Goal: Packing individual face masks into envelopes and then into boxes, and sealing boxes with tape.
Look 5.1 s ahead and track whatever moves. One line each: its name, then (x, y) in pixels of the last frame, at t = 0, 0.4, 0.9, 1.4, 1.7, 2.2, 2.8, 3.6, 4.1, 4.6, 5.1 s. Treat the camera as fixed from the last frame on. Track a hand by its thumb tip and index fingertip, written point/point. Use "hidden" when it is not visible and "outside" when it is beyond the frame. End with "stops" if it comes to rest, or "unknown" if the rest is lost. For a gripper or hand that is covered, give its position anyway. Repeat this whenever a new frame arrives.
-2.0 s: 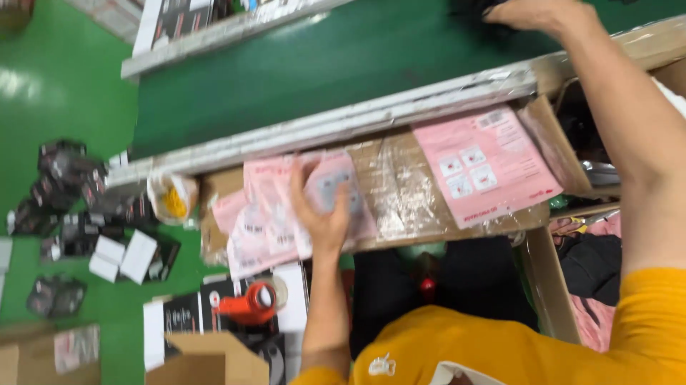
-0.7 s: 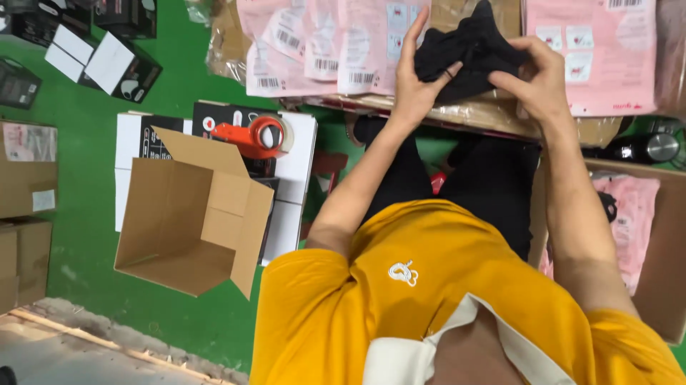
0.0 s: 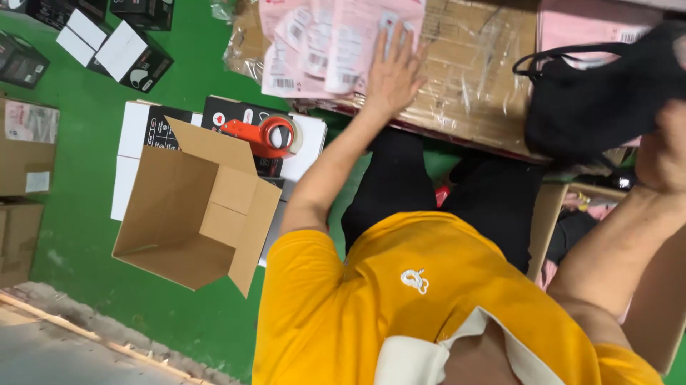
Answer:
stack of black face masks: (600, 98) (483, 84) (448, 73) (463, 127) (576, 123) (629, 164) (576, 123) hidden hidden hidden hidden
pink mask pouch: (590, 32) (590, 32) (590, 32) (590, 32) (590, 32) (564, 81) (567, 99) (546, 133) (538, 123) (464, 91) (377, 47)
left hand: (427, 76)/(425, 39) (403, 67)/(397, 38) (447, 100)/(438, 71) (436, 137)/(470, 114) (539, 92)/(549, 74) (576, 126)/(581, 119) (577, 118)/(593, 82) (550, 117)/(553, 108) (557, 101)/(559, 87) (453, 47)/(456, 28) (406, 74)/(397, 47)
right hand: (666, 81)/(665, 55) (524, 69)/(525, 55) (467, 93)/(488, 52) (457, 113)/(485, 63) (561, 147)/(569, 135) (606, 170)/(626, 154) (579, 142)/(589, 113) (576, 120)/(587, 115) (567, 109)/(581, 111) (508, 77)/(516, 81) unknown

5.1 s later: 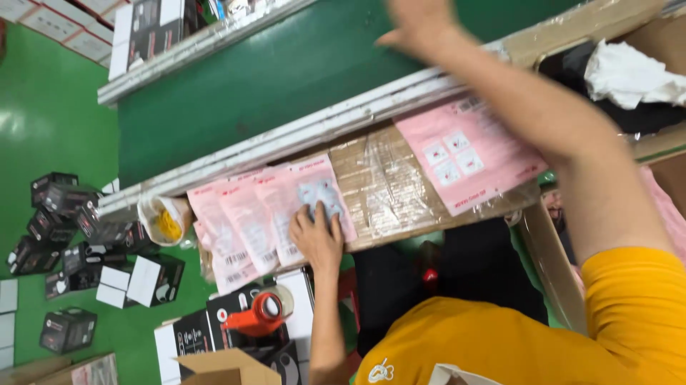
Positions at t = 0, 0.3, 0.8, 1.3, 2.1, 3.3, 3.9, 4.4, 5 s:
stack of black face masks: hidden hidden (383, 179) (390, 207) (407, 205) (391, 207) (397, 213) (504, 194) (555, 176)
left hand: (337, 215)/(320, 201) (335, 208)/(316, 190) (389, 200)/(354, 155) (404, 228)/(344, 190) (367, 244)/(335, 194) (399, 274)/(353, 202) (399, 225)/(376, 188) (503, 208)/(499, 173) (483, 181)/(477, 172)

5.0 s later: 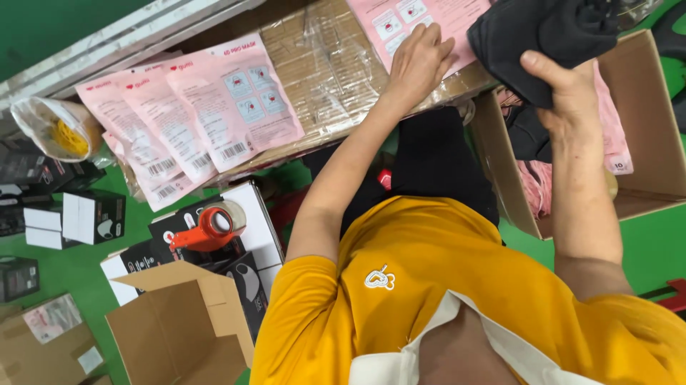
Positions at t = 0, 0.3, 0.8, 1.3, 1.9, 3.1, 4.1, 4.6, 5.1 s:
stack of black face masks: (541, 41) (510, 39) (502, 14) (485, 36) (458, 70) hidden hidden hidden hidden
pink mask pouch: (236, 102) (236, 102) (236, 102) (236, 102) (236, 102) hidden (266, 66) hidden hidden
pink mask pouch: (418, 27) (405, 20) (396, 34) (450, 81) (380, 168) (230, 91) (270, 123) (245, 236) (234, 289)
left hand: (455, 56)/(449, 44) (452, 45)/(447, 35) (443, 25)/(441, 15) (479, 42)/outside (429, 98)/(422, 56) (193, 52)/(173, 75) (326, 121)/(224, 95) unknown
right hand: (525, 61)/(545, 11) (495, 62)/(510, 24) (484, 33)/outside (503, 58)/(494, 19) (471, 101)/(456, 75) (300, 72)/(309, 15) (330, 82)/(328, 19) (303, 200)/(246, 164) (296, 195)/(254, 162)

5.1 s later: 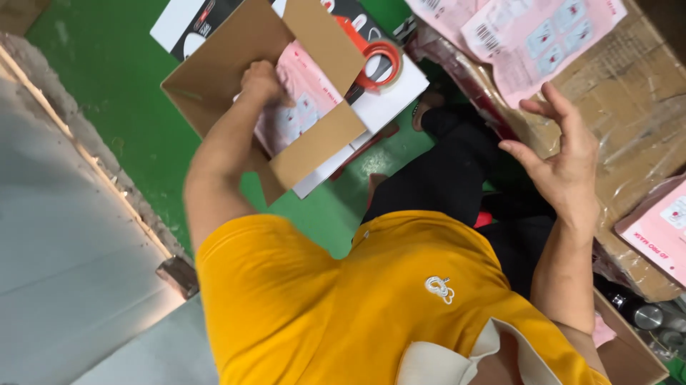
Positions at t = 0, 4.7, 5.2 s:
left hand: (291, 106)/(272, 83) (522, 42)/(528, 31) (571, 110)/(580, 99)

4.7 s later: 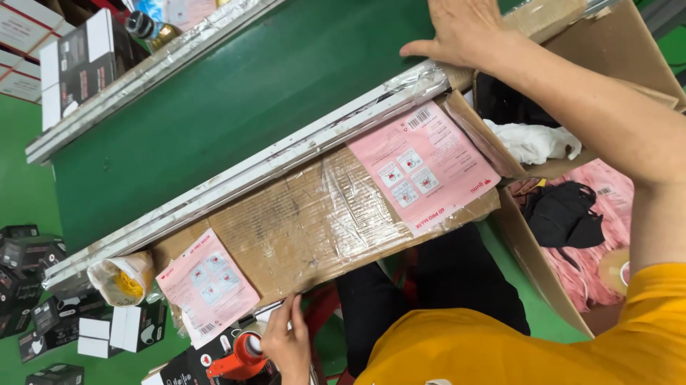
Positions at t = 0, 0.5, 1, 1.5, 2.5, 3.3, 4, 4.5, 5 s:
stack of black face masks: hidden hidden hidden (380, 175) (382, 229) (381, 223) (377, 242) (430, 243) (599, 194)
left hand: (297, 297)/(292, 293) (356, 274)/(352, 263) (373, 269)/(366, 256) (369, 241)/(275, 198) (382, 241)/(332, 221) (317, 268)/(325, 238) (378, 255)/(344, 233) (426, 253)/(417, 239) (489, 183)/(490, 178)

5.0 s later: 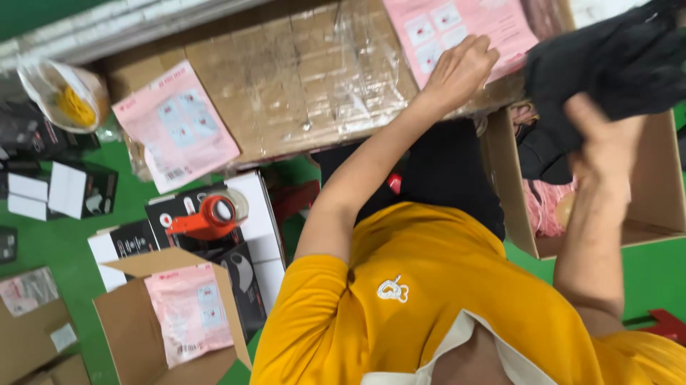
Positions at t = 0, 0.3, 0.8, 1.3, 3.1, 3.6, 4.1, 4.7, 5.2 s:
stack of black face masks: (600, 75) (531, 71) (503, 45) hidden hidden hidden hidden hidden hidden
stack of black face masks: hidden hidden hidden hidden outside (352, 38) (342, 80) (405, 94) (345, 57)
pink mask pouch: (456, 32) (442, 52) (468, 31) (424, 120) (210, 99) stops
left hand: (483, 64)/(486, 57) (483, 60)/(483, 49) (489, 49)/outside (442, 93)/(441, 69) (165, 88)/(112, 75) (353, 70)/(302, 1) (351, 101)/(283, 46) (313, 164)/(284, 71) (293, 101)/(334, 56)
right hand: (565, 99)/(605, 58) (514, 73)/(522, 57) (514, 63)/(511, 42) (472, 92)/(464, 78) outside (383, 64)/outside (356, 99)/(349, 52) (448, 61)/(431, 33) (365, 51)/(350, 28)

